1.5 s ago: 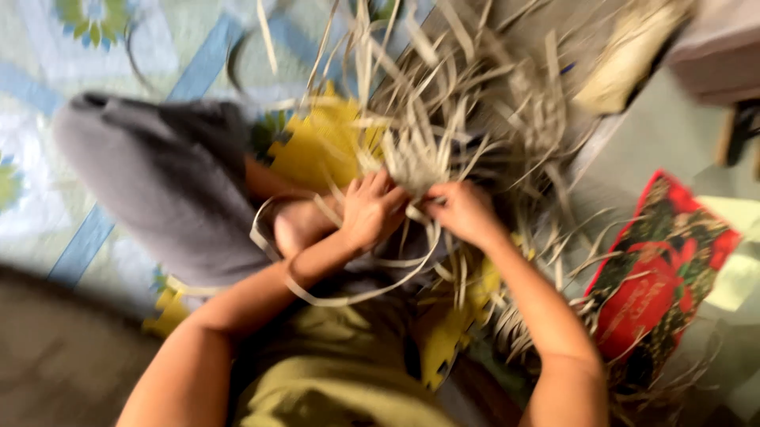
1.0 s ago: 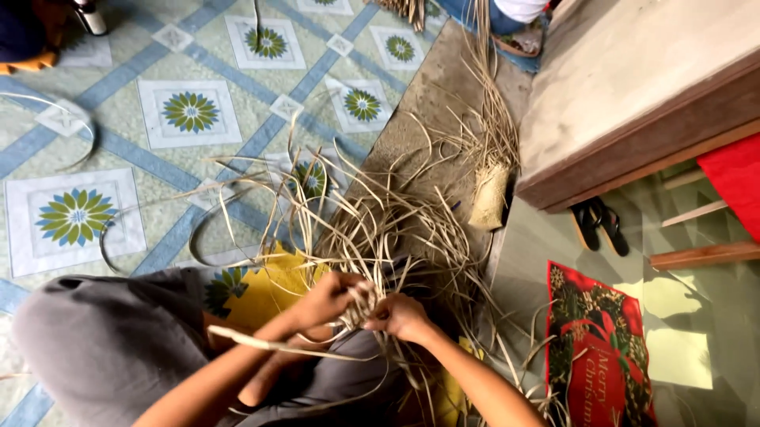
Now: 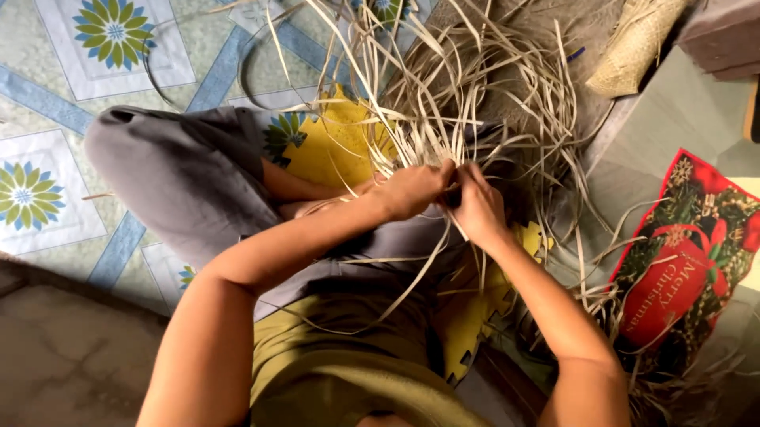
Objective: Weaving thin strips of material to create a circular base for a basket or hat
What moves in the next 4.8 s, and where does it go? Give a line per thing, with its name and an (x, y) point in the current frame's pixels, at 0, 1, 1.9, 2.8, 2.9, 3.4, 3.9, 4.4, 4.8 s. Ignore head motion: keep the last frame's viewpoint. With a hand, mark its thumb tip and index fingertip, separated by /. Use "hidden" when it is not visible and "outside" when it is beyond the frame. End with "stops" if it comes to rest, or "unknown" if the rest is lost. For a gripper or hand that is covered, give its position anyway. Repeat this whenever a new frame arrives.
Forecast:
partly woven straw basket with long loose strips: (437, 166) (421, 167) (429, 170) (431, 162) stops
left hand: (431, 194)/(441, 182) (429, 120)/(434, 131) (421, 201)/(419, 198) (423, 196)/(426, 190) (423, 195)/(426, 189) (426, 198)/(427, 191) (417, 200)/(420, 201) (423, 198)/(423, 188) (434, 194)/(428, 186)
right hand: (437, 209)/(449, 184) (423, 197)/(425, 180) (425, 197)/(429, 192) (431, 192)/(435, 188) (430, 193)/(435, 188) (434, 188)/(438, 186) (437, 188)/(439, 183) (442, 190)/(446, 183) (443, 187)/(441, 180)

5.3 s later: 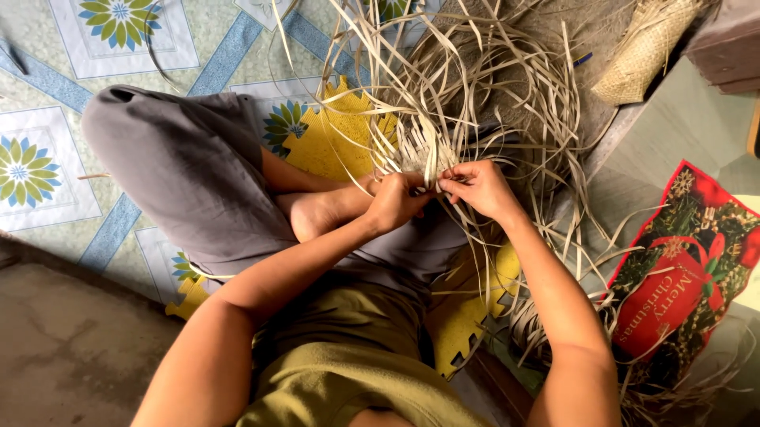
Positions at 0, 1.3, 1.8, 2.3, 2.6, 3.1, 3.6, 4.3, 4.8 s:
partly woven straw basket with long loose strips: (430, 159) (436, 162) (432, 160) (432, 161) (431, 158) (433, 158) (433, 157) (421, 143) (416, 134)
left hand: (434, 196)/(437, 194) (440, 189)/(436, 179) (434, 190)/(432, 180) (436, 190)/(430, 187) (434, 187)/(432, 180) (433, 189)/(431, 186) (437, 187)/(431, 187) (427, 178)/(424, 170) (423, 171)/(417, 164)
right hand: (440, 186)/(439, 180) (442, 193)/(445, 178) (525, 223)/(538, 196) (711, 247)/(705, 261) (429, 212)/(427, 204) (584, 212)/(591, 203) unknown

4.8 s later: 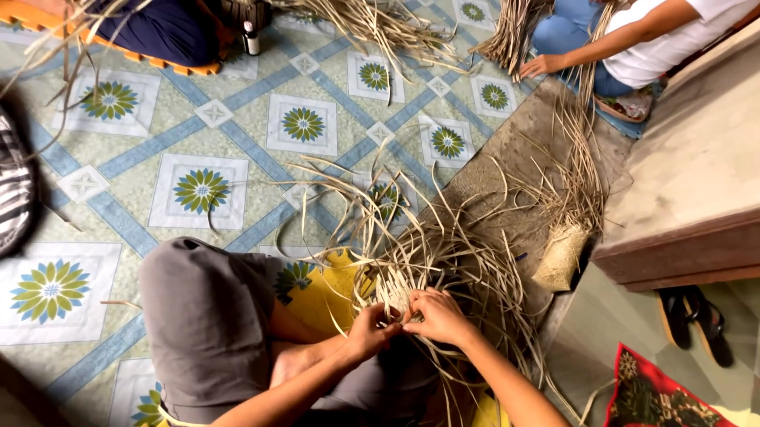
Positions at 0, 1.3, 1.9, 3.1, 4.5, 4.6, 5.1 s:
partly woven straw basket with long loose strips: (397, 293) (396, 292) (407, 273) (398, 295) stops
right hand: (405, 327)/(408, 323) (401, 319)/(402, 314) (420, 295)/(417, 290) (409, 317)/(407, 316) (408, 325)/(404, 320) stops

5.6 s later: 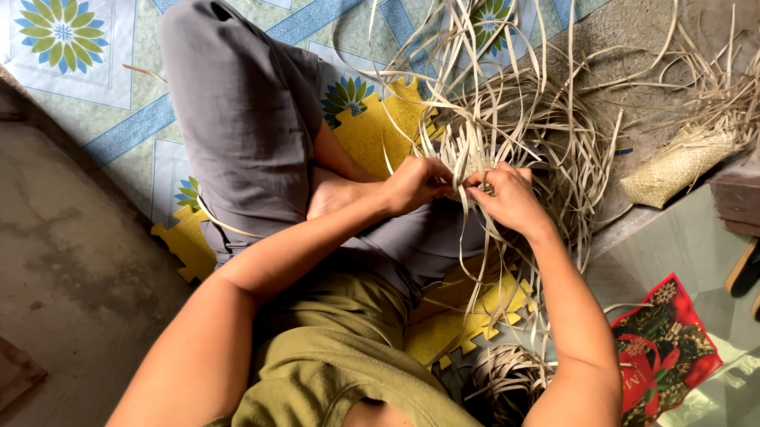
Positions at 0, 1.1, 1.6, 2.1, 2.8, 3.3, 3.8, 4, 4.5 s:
right hand: (469, 193)/(469, 189) (463, 189)/(468, 181) (459, 200)/(465, 190) (459, 194)/(463, 188) (612, 129)/(629, 124) unknown

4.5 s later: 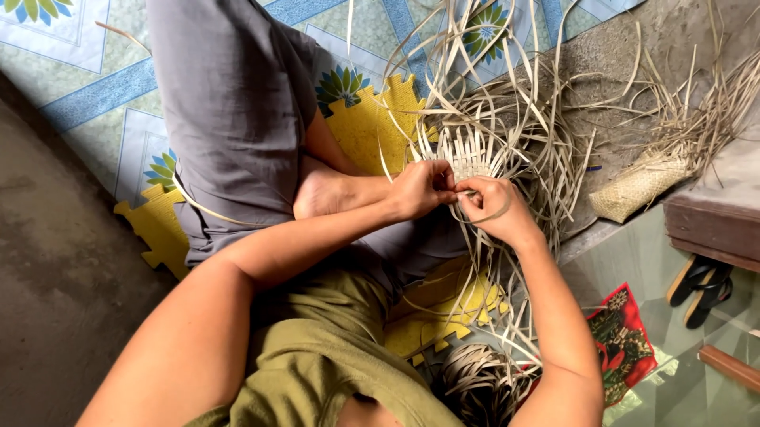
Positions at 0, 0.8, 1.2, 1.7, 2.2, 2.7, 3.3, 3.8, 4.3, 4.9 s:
partly woven straw basket with long loose strips: (470, 166) (463, 166) (461, 165) (468, 165) (467, 164) (476, 167) (484, 161) (487, 161) (490, 160) (502, 153)
left hand: (455, 197)/(453, 188) (447, 188)/(440, 188) (439, 189)/(437, 181) (453, 186)/(443, 181) (454, 184)/(445, 177) (481, 184)/(468, 174) (490, 175)/(482, 162) (464, 170)/(470, 158) (481, 177)/(486, 170) (498, 177)/(507, 167)
right hand: (458, 197)/(455, 191) (456, 199)/(451, 193) (453, 201)/(451, 196) (447, 200)/(449, 197) (459, 190)/(457, 190) (469, 187)/(468, 191) (504, 167)/(503, 171) (502, 164)/(502, 172) (500, 163)/(500, 172) (517, 162)/(519, 164)

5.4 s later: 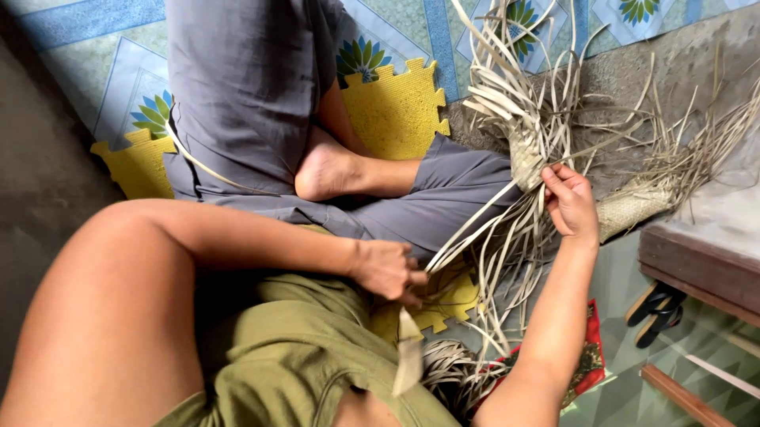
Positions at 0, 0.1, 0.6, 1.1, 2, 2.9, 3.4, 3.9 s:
partly woven straw basket with long loose strips: (528, 158) (529, 161) (512, 162) (517, 163) (527, 161) (523, 164) stops
left hand: (414, 296)/(419, 297) (417, 305)/(427, 305) (507, 158)/(493, 150) (486, 143)/(490, 125) (528, 97)/(533, 92) (478, 186)/(487, 170) (508, 128)/(498, 116) (507, 132)/(494, 150)
right hand: (543, 168)/(544, 172) (544, 169)/(545, 173) (519, 174)/(519, 173) (533, 173)/(534, 169) (545, 181)/(545, 170) (544, 179)/(543, 173) (544, 181)/(542, 173) (534, 183)/(536, 177)

